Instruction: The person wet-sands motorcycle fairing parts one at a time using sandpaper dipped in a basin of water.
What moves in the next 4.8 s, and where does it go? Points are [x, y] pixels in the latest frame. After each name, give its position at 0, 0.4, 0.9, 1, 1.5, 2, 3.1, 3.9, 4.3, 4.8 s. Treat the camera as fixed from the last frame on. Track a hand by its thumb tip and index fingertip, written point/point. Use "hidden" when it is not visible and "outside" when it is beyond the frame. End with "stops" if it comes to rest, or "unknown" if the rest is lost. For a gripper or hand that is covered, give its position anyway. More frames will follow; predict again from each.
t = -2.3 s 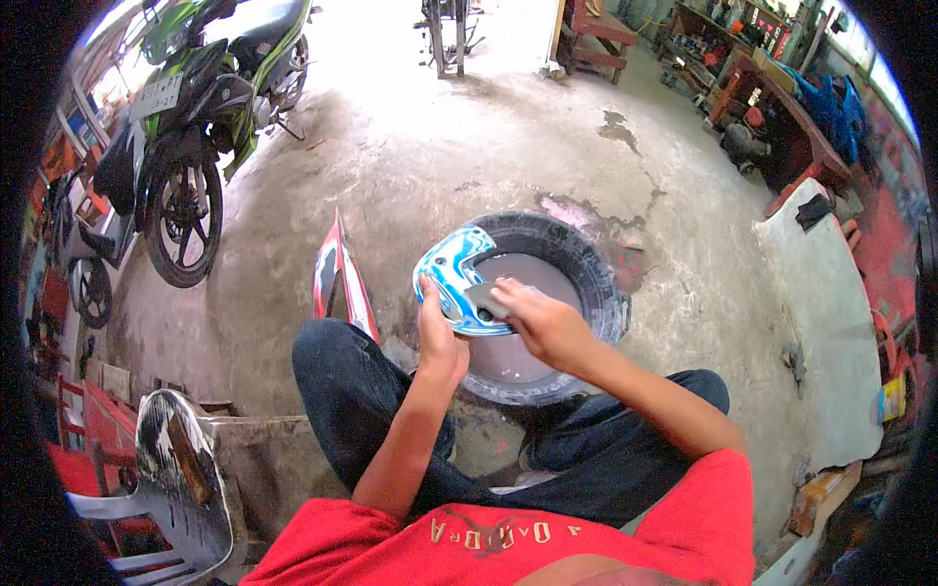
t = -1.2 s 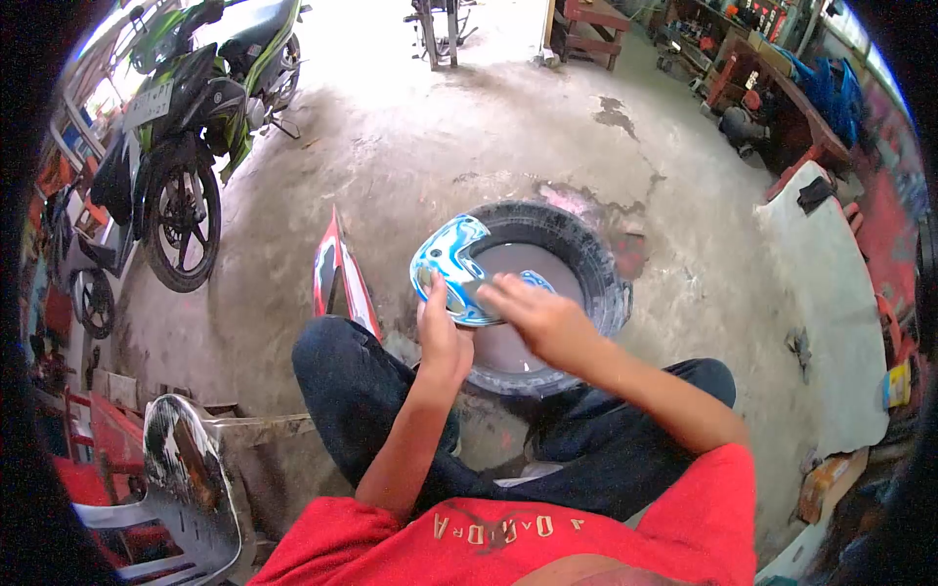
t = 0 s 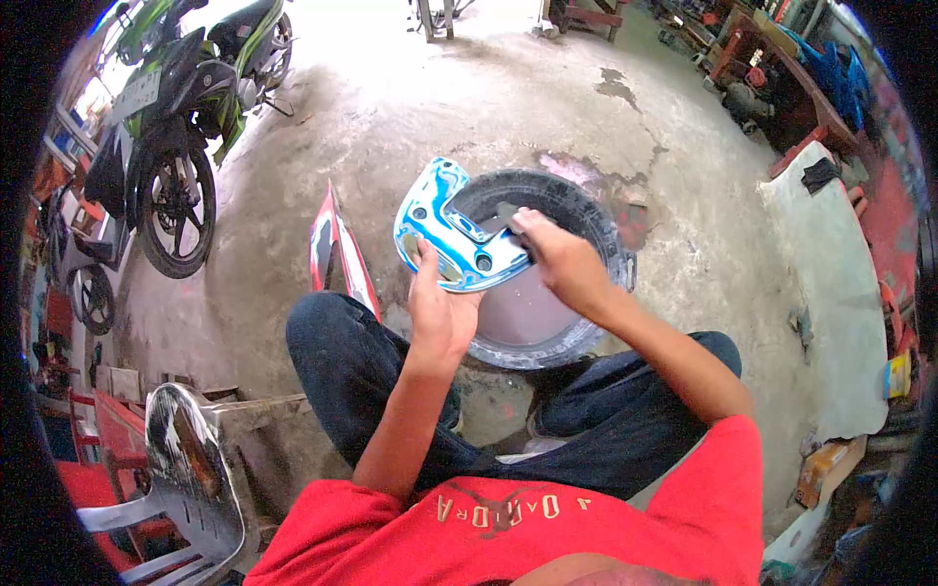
dark grey sandpaper piece: [510, 217] [485, 248] [511, 212] [478, 234] [508, 236] [530, 200] [485, 257] [509, 237] [487, 269] [479, 264]
right hand: [531, 247]/[516, 222] [519, 271]/[498, 241] [529, 242]/[515, 209] [515, 268]/[495, 234] [526, 248]/[514, 218] [553, 207]/[546, 185] [527, 269]/[488, 248] [541, 256]/[513, 223] [535, 280]/[494, 252] [495, 285]/[483, 248]

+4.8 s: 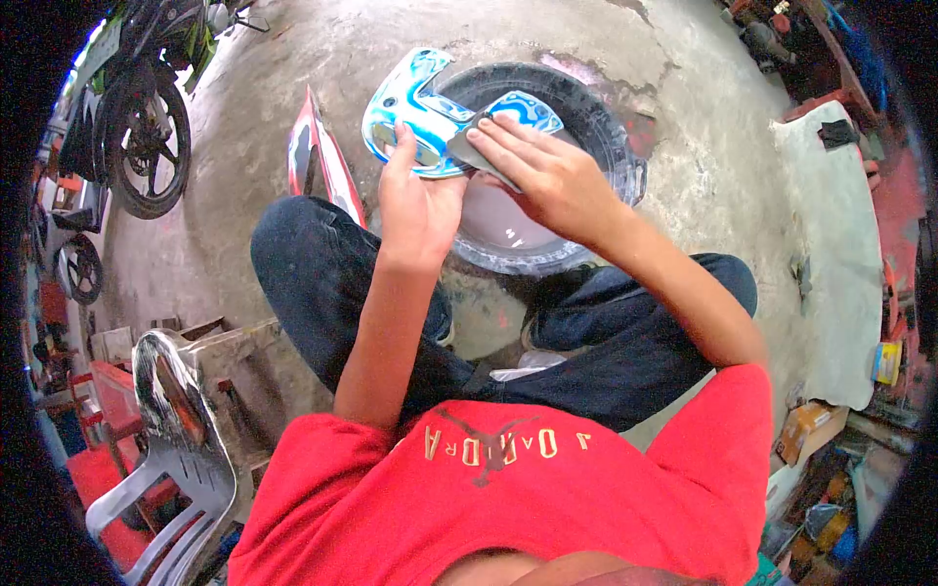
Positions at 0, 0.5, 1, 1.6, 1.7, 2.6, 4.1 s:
dark grey sandpaper piece: [475, 149] [560, 57] [499, 128] [499, 133] [464, 141] [488, 145] [504, 135]
right hand: [494, 175]/[479, 130] [572, 85]/[580, 61] [519, 146]/[500, 108] [514, 152]/[496, 119] [509, 166]/[478, 137] [518, 160]/[483, 131] [529, 144]/[500, 111]

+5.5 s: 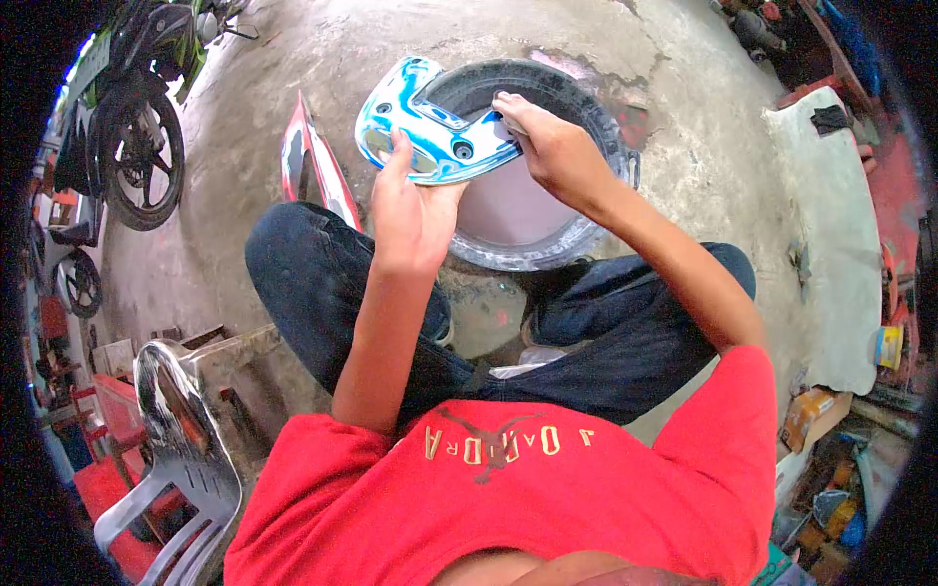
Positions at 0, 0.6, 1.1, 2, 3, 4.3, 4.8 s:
dark grey sandpaper piece: [511, 125] [511, 123] [479, 169] [485, 156] [481, 149] [472, 143] [477, 152]
right hand: [529, 140]/[494, 100] [533, 141]/[496, 104] [500, 196]/[449, 163] [502, 182]/[463, 149] [504, 187]/[459, 153] [528, 173]/[473, 140] [523, 176]/[470, 139]

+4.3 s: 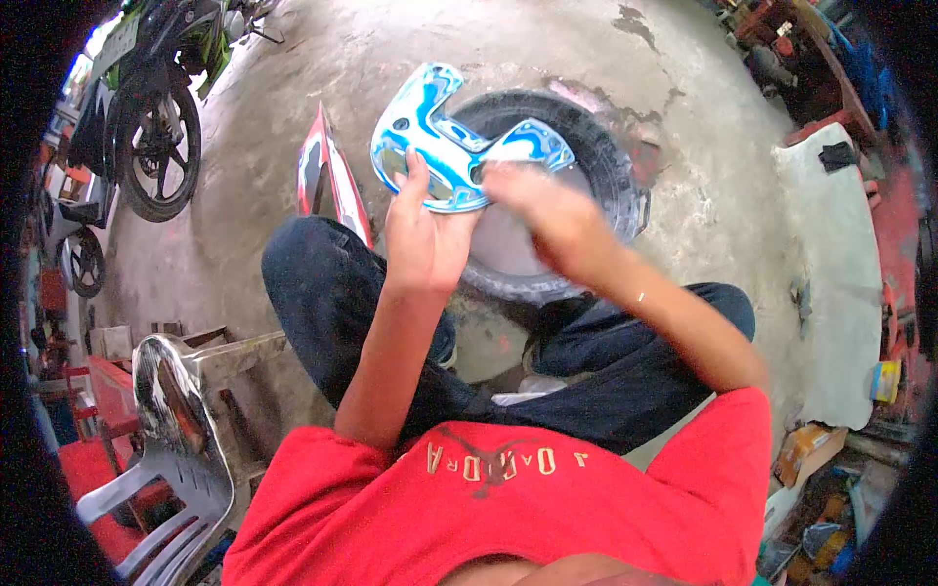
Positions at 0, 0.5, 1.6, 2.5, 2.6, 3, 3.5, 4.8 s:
blue and white U-shaped fairing part: [440, 149] [442, 156] [446, 157] [443, 156] [446, 156] [450, 157] [443, 153] [466, 161]
dark grey sandpaper piece: [492, 179] [496, 187] [536, 151] [504, 182] [538, 153] [516, 175] [516, 171] hidden
left hand: [411, 150]/[433, 128] [419, 155]/[435, 131] [420, 152]/[442, 129] [417, 154]/[436, 130] [423, 156]/[439, 133] [424, 154]/[442, 131] [418, 154]/[435, 129] [435, 150]/[462, 131]
right hand: [543, 211]/[495, 176] [538, 213]/[491, 175] [558, 163]/[527, 126] [526, 196]/[503, 163] [550, 160]/[533, 129] [539, 187]/[514, 150] [545, 182]/[511, 150] [547, 162]/[533, 130]

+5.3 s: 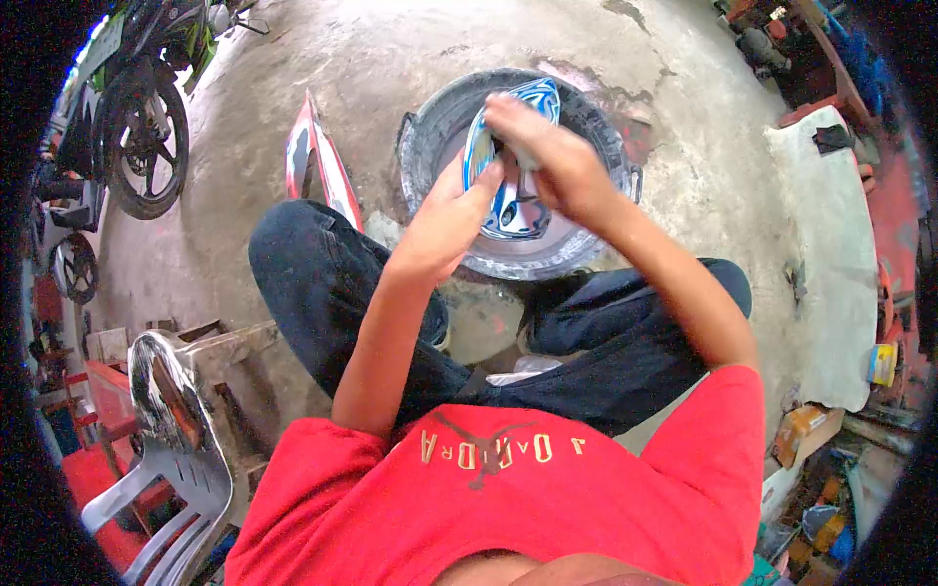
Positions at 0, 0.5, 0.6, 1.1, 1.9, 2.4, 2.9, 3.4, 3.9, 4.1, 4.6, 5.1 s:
blue and white U-shaped fairing part: [492, 158] [510, 143] [491, 166] [526, 135] [492, 153] [508, 154] [498, 156] [498, 150] [457, 136] [440, 133] [447, 138] [437, 145]
dark grey sandpaper piece: [506, 135] [540, 111] [517, 146] [561, 103] [516, 136] [562, 91] [520, 143] [529, 118] [534, 193] [518, 204] [518, 216] [516, 128]
left hand: [499, 158]/[509, 138] [504, 174]/[502, 150] [498, 169]/[495, 142] [504, 175]/[508, 148] [496, 159]/[503, 137] [495, 150]/[499, 125] [480, 142]/[485, 116] [480, 139]/[486, 118] [444, 129]/[451, 118] [428, 126]/[438, 120] [428, 128]/[446, 123] [421, 130]/[433, 122]
right hand: [532, 147]/[493, 114] [558, 129]/[523, 94] [543, 156]/[492, 131] [577, 108]/[543, 75] [534, 168]/[495, 118] [568, 113]/[544, 71] [542, 154]/[496, 109] [552, 127]/[518, 86] [524, 178]/[532, 181] [513, 210]/[516, 207] [513, 217]/[517, 215] [506, 121]/[515, 131]

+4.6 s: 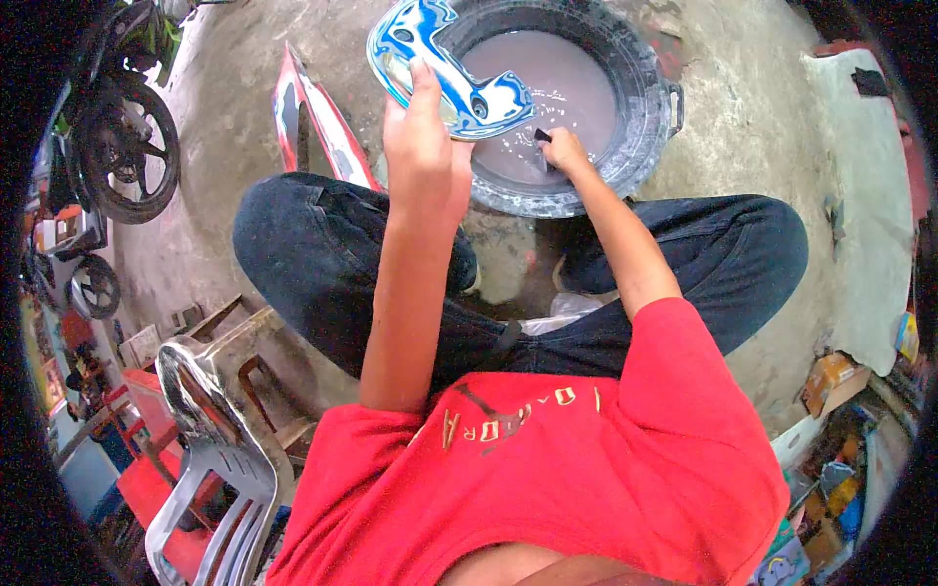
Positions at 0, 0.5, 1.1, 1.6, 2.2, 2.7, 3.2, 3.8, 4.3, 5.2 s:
blue and white U-shaped fairing part: [441, 70] [432, 79] [428, 76] [433, 79] [474, 42] [464, 28] [461, 32] [434, 41] [441, 35] [444, 36]
dark grey sandpaper piece: [544, 141] [531, 45] [490, 94] [501, 105] outside [537, 41] [538, 46] [509, 48] [520, 43] [549, 11]
left hand: [412, 63]/[439, 52] [406, 65]/[423, 52] [405, 77]/[426, 58] [407, 68]/[434, 51] [434, 33]/[459, 16] [435, 19]/[466, 3] [424, 28]/[456, 9] [413, 31]/[435, 13] [416, 31]/[438, 6] [410, 28]/[444, 6]
right hand: [538, 142]/[542, 140] [518, 38]/[531, 48] [515, 112]/[478, 82] [531, 119]/[499, 82] outside [555, 64]/[527, 16] [568, 73]/[530, 19] [550, 69]/[511, 29] [550, 70]/[511, 25] [566, 38]/[541, 6]

